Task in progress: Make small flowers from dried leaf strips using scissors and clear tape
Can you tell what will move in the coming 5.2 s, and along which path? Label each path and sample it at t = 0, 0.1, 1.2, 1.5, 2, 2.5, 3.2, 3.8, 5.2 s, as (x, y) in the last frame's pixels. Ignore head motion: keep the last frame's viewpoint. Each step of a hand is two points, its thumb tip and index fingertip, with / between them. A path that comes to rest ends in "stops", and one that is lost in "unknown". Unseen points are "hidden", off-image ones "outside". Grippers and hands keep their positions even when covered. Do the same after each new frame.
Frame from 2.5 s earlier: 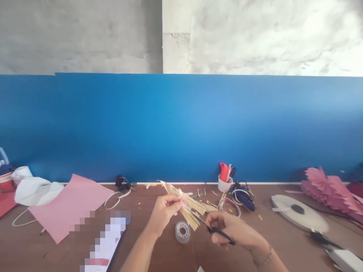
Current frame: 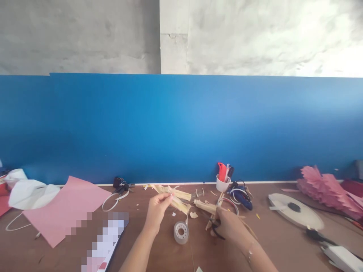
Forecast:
small dried-leaf flower: (171, 192) (172, 192) (167, 198) (166, 184) (181, 194) (184, 195) (186, 196) (189, 200) (186, 202)
left hand: (174, 196)/(176, 196) (175, 196)/(176, 197) (169, 199)/(168, 201) (167, 190)/(167, 189) (186, 198)/(185, 199) (188, 200)/(189, 204) (189, 201)/(189, 204) (193, 206)/(194, 210) (183, 205)/(186, 208)

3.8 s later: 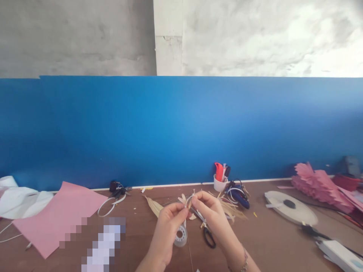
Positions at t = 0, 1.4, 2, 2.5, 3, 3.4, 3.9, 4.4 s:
black-handled scissors: (205, 228) (205, 228) (205, 228) (205, 228) (204, 219) (186, 226) stops
small dried-leaf flower: (187, 202) (183, 204) (182, 197) (179, 195) (174, 192) (179, 196) (181, 197) (181, 198)
left hand: (190, 208)/(191, 212) (180, 207)/(183, 210) (185, 202)/(185, 204) (182, 200)/(182, 208) (178, 196)/(178, 205) (184, 201)/(183, 206) (187, 205)/(188, 208) (187, 205)/(188, 208)
right hand: (192, 198)/(193, 206) (190, 203)/(189, 210) (191, 200)/(194, 209) (211, 223)/(208, 226) (208, 222)/(203, 213) (187, 229)/(185, 221) (186, 227)/(186, 220) (184, 227)/(188, 217)

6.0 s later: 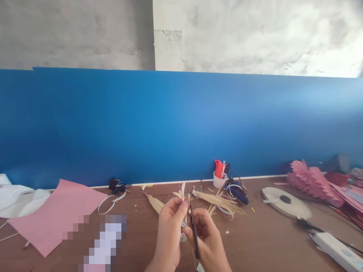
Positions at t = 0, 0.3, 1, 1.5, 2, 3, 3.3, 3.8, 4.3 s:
black-handled scissors: (193, 222) (193, 222) (197, 225) (209, 205) (213, 196) (211, 198) (210, 196) (205, 201) (206, 200)
small dried-leaf flower: (182, 194) (182, 194) (180, 193) (181, 193) (181, 193) (188, 205) (184, 201) (177, 192) (188, 197)
left hand: (189, 200)/(188, 205) (189, 200)/(189, 204) (186, 198)/(186, 203) (186, 197)/(184, 203) (186, 198)/(185, 201) (180, 206)/(186, 205) (178, 203)/(183, 204) (183, 196)/(183, 202) (192, 203)/(193, 206)
right hand: (183, 229)/(190, 220) (185, 227)/(191, 220) (187, 230)/(194, 221) (197, 207)/(199, 199) (200, 194)/(205, 190) (198, 199)/(202, 195) (197, 198)/(200, 194) (192, 205)/(196, 196) (193, 203)/(198, 195)

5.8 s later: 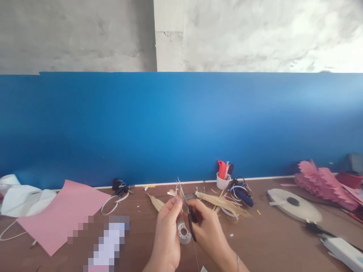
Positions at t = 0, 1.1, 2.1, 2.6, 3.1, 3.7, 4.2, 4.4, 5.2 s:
black-handled scissors: (188, 212) (189, 211) (191, 212) (193, 211) (212, 221) (215, 226) (219, 232) stops
small dried-leaf flower: (176, 193) (174, 192) (175, 191) (175, 191) (184, 198) (189, 205) (198, 215) (188, 204) (191, 203)
left hand: (183, 196)/(184, 202) (182, 196)/(183, 201) (181, 195)/(182, 202) (181, 196)/(181, 199) (177, 200)/(180, 201) (179, 205)/(185, 206) (185, 210)/(192, 211) (182, 205)/(187, 209) (186, 208)/(190, 211)
right hand: (188, 218)/(183, 213) (188, 220)/(183, 215) (191, 220)/(184, 216) (193, 219)/(188, 219) (216, 228)/(212, 222) unknown

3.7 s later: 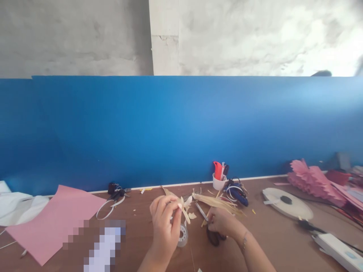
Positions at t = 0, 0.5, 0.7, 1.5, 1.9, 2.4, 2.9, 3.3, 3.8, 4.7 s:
small dried-leaf flower: (185, 207) (193, 217) (184, 206) (187, 205) (186, 204) (182, 198) (187, 203) (188, 204) (184, 200) (188, 204)
left hand: (174, 207)/(181, 208) (181, 212)/(188, 212) (178, 207)/(183, 211) (182, 209)/(186, 213) (183, 210)/(185, 215) (184, 203)/(184, 211) (191, 208)/(191, 217) (194, 210)/(194, 218) (186, 203)/(190, 213) (192, 212)/(189, 214)

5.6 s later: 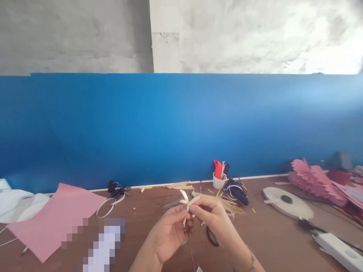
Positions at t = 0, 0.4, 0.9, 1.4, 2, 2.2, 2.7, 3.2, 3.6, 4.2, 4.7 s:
left hand: (188, 210)/(188, 209) (188, 209)/(188, 208) (189, 213)/(188, 212) (182, 208)/(187, 213) (181, 211)/(185, 218) (181, 210)/(187, 217) (188, 209)/(187, 214) (194, 213)/(193, 218) (193, 212)/(192, 216) (184, 209)/(185, 215) (183, 211)/(186, 217)
right hand: (188, 205)/(189, 215) (188, 207)/(188, 213) (189, 209)/(188, 216) (188, 206)/(186, 211) (188, 210)/(185, 216) (187, 209)/(187, 214) (193, 208)/(189, 208) outside (226, 231)/(217, 227) (187, 208)/(187, 212) (187, 208)/(190, 216)

